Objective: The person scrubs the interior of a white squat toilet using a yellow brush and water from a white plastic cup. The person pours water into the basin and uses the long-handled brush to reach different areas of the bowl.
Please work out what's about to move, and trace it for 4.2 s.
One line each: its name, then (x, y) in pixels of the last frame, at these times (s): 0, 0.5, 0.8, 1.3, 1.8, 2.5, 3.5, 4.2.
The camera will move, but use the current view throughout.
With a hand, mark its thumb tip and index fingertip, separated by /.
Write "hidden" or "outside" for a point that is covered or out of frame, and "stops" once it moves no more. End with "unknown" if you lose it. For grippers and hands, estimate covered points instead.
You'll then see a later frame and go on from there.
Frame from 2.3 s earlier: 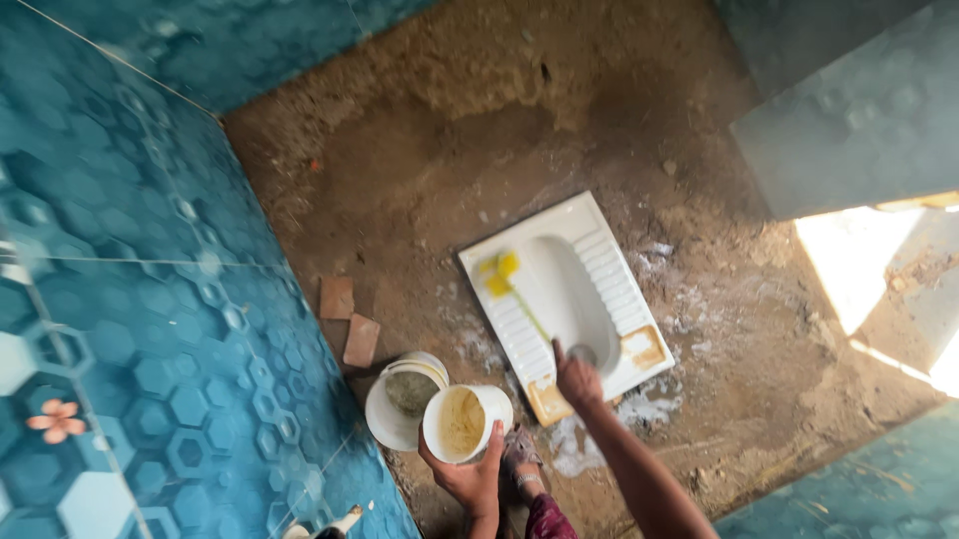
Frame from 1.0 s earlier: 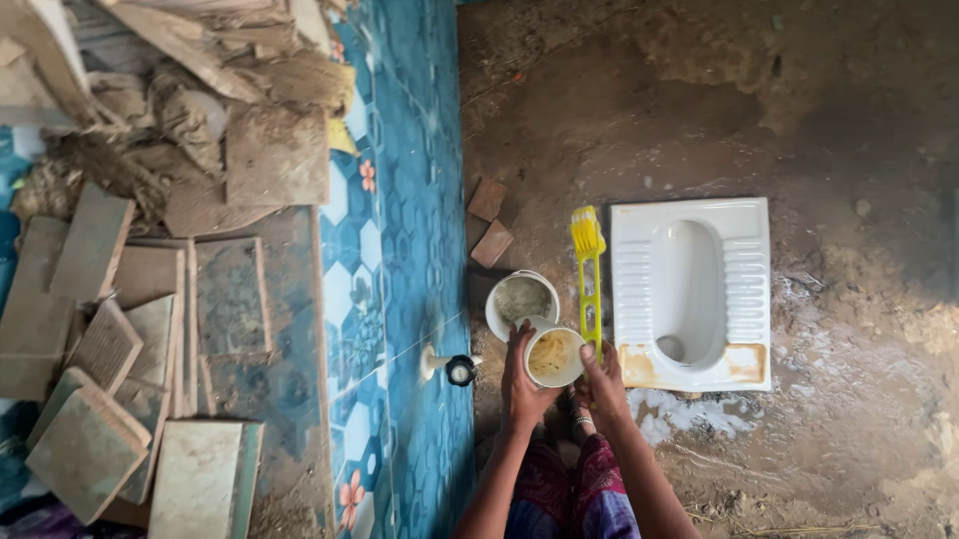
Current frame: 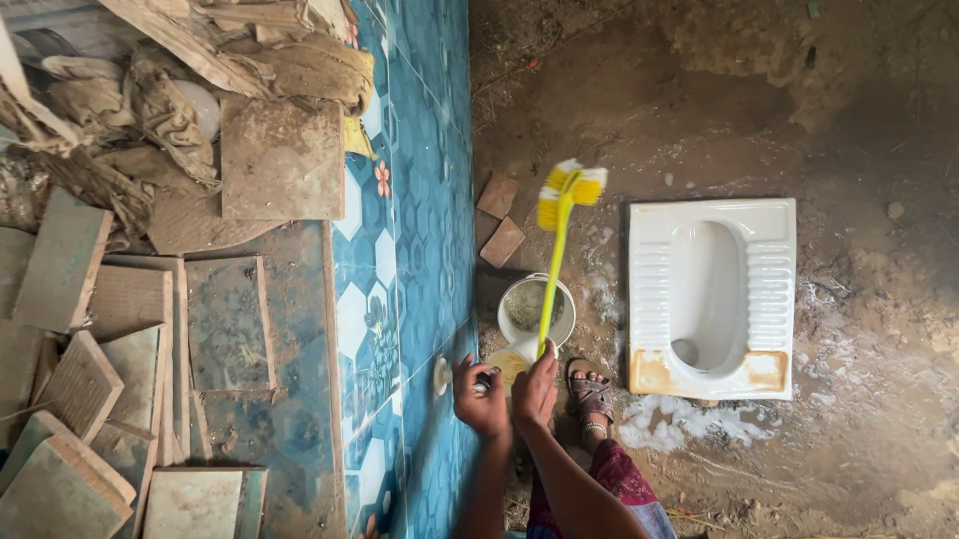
yellow long-handled toilet brush: (559, 252) (575, 273) (572, 280) (558, 279) (557, 278) (559, 278) (569, 288) (675, 329)
white plastic cup: (512, 367) (511, 367) (515, 370) (506, 362) (505, 365) (507, 367) (514, 367) (608, 384)
black tap knob: (482, 385) (481, 387) (483, 389) (478, 387) (478, 386) (480, 386) (464, 410) (464, 410)
left hand: (495, 372)/(485, 367) (502, 400)/(488, 366) (505, 386)/(468, 384) (488, 368)/(460, 394) (490, 369)/(464, 392) (493, 370)/(471, 389) (502, 399)/(504, 380) (606, 417)/(596, 402)
right hand: (529, 373)/(553, 341) (527, 371)/(554, 344) (531, 379)/(554, 357) (520, 371)/(548, 344) (519, 375)/(546, 347) (524, 376)/(548, 347) (527, 373)/(552, 353) (642, 403)/(653, 392)

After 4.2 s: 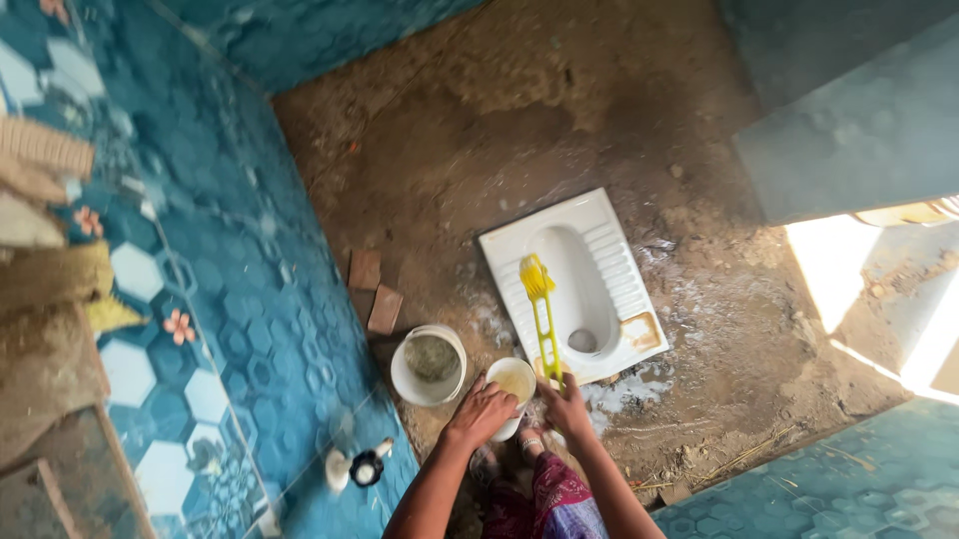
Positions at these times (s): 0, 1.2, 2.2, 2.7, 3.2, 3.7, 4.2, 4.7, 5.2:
yellow long-handled toilet brush: (542, 314) (590, 339) (642, 349) (614, 342) (574, 328) (510, 326) (487, 297) (442, 293) (439, 304)
white plastic cup: (509, 385) (485, 359) (518, 354) (465, 333) (529, 378) (482, 387) (448, 409) (442, 401) (419, 413)
black tap knob: (366, 470) (366, 470) (366, 470) (366, 470) (366, 470) (366, 470) (384, 451) (399, 435) (399, 444)
left hand: (517, 414)/(506, 405) (549, 379)/(547, 358) (584, 381)/(588, 358) (537, 339)/(542, 318) (515, 403)/(514, 398) (502, 441)/(495, 400) (394, 452)/(391, 426) (419, 424)/(385, 444) (377, 431)/(412, 431)
right hand: (539, 389)/(548, 375) (585, 412)/(585, 394) (627, 427)/(630, 406) (600, 414)/(596, 400) (555, 383)/(560, 388) (501, 398)/(518, 384) (464, 409)/(486, 377) (454, 401)/(461, 371) (441, 415)/(447, 381)

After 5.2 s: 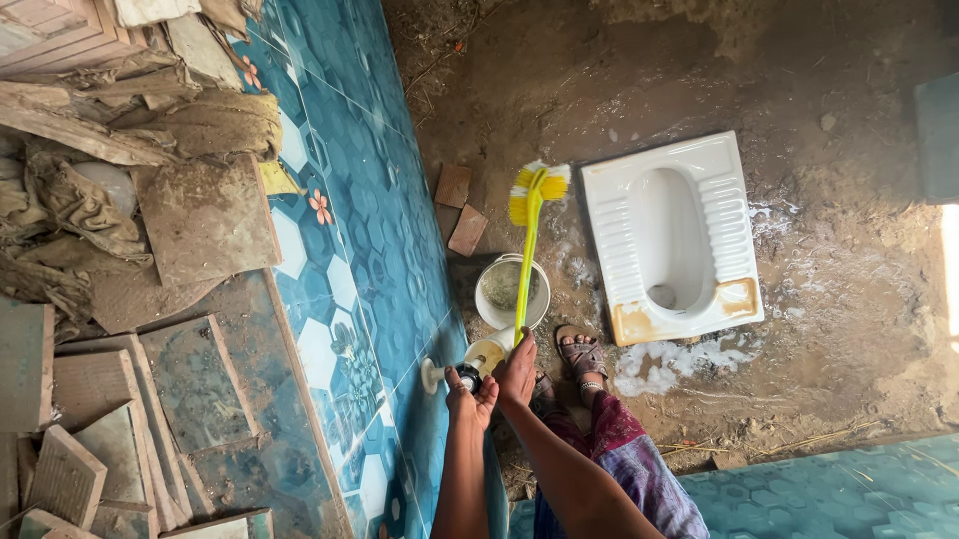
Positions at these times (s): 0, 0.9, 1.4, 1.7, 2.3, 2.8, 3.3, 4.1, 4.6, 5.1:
yellow long-handled toilet brush: (530, 247) (537, 250) (535, 250) (536, 249) (535, 248) (542, 252) (604, 262) (680, 328) (671, 331) (693, 318)
white plastic cup: (490, 355) (494, 350) (495, 349) (495, 347) (495, 350) (504, 358) (551, 342) (576, 348) (590, 338) (575, 335)
black tap knob: (466, 380) (469, 379) (470, 379) (471, 378) (474, 378) (463, 375) (429, 369) stops
left hand: (443, 362)/(475, 369) (444, 370)/(478, 357) (446, 364)/(480, 355) (448, 364)/(478, 355) (452, 356)/(473, 353) (466, 379)/(475, 357) (533, 370)/(538, 368) (615, 376)/(618, 369) (620, 358)/(612, 361) (599, 360)/(591, 361)
right hand: (511, 362)/(524, 329) (509, 358)/(528, 328) (508, 357)/(528, 328) (507, 354)/(528, 324) (508, 354)/(532, 324) (527, 359)/(541, 329) (574, 350)/(601, 324) (674, 390)/(687, 377) (692, 389)/(692, 362) (729, 370)/(729, 351)

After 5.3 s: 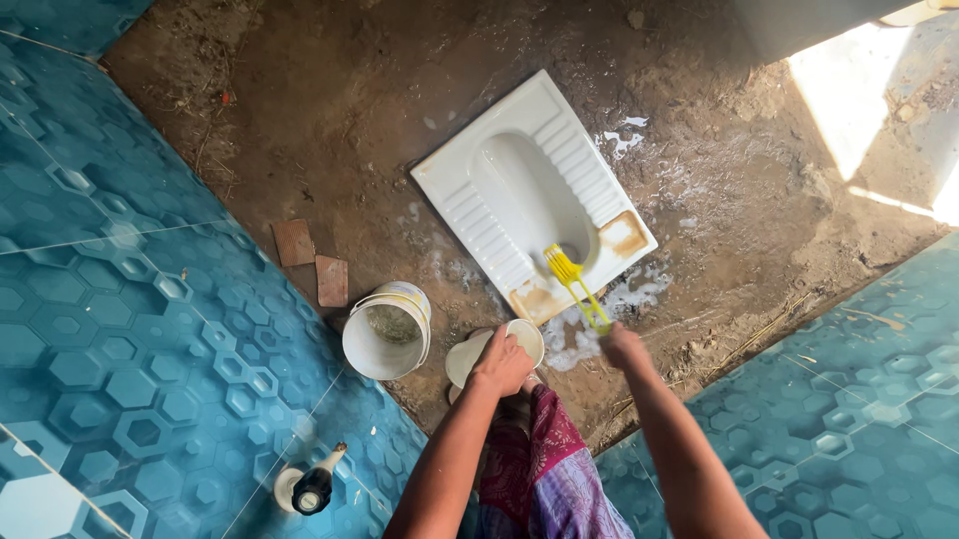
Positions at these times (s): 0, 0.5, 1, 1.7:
yellow long-handled toilet brush: (578, 287) (603, 264) (587, 285) (571, 300)
white plastic cup: (487, 353) (483, 353) (479, 366) (487, 376)
left hand: (517, 372)/(512, 374) (515, 373)/(508, 373) (527, 370)/(527, 365) (546, 367)/(542, 370)
right hand: (599, 330)/(611, 329) (649, 301)/(653, 303) (598, 336)/(606, 351) (586, 351)/(605, 352)

